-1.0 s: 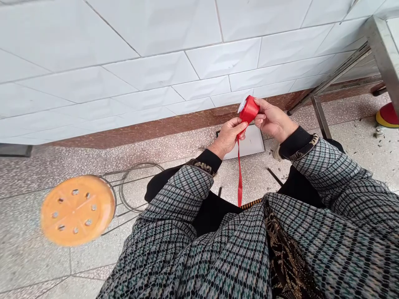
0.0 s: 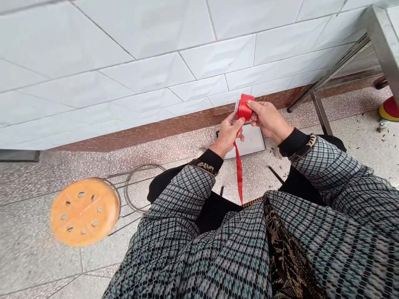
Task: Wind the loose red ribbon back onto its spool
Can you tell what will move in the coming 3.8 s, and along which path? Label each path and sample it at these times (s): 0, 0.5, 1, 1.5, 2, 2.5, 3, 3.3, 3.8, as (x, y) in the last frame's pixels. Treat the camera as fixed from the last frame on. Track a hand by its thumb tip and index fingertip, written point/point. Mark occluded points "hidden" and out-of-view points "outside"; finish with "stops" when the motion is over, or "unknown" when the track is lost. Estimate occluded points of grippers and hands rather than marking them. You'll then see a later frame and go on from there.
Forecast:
left hand: (247, 116)/(244, 116) (249, 120)/(245, 112) (250, 119)/(247, 114) (247, 117)/(243, 117) (248, 119)/(245, 111) (248, 122)/(239, 105) (246, 123)/(243, 115) (247, 119)/(243, 114) (249, 124)/(245, 111)
right hand: (241, 97)/(249, 107) (246, 102)/(250, 105) (248, 98)/(251, 103) (243, 99)/(246, 106) (250, 101)/(251, 103) (250, 103)/(250, 104) (244, 101)/(247, 107) (243, 98)/(247, 107) (246, 102)/(248, 106)

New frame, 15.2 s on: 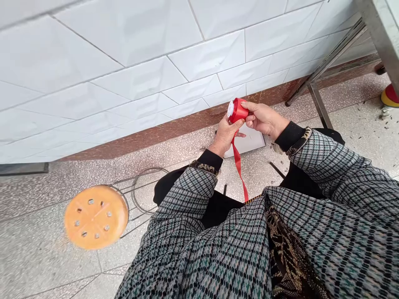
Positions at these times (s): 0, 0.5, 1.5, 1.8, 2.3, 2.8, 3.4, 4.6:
red ribbon spool: (238, 110) (237, 109) (233, 102) (232, 107) (239, 112) (241, 112) stops
left hand: (245, 118)/(239, 113) (245, 118)/(238, 114) (242, 111)/(236, 110) (242, 117)/(236, 113) (247, 124)/(240, 110) (247, 121)/(241, 113) (248, 127)/(239, 119) (250, 127)/(241, 118)
right hand: (239, 102)/(241, 104) (234, 101)/(241, 106) (230, 91)/(237, 99) (232, 98)/(238, 103) (243, 105)/(245, 104) (241, 102)/(245, 105) (241, 103)/(245, 107) (239, 100)/(243, 106)

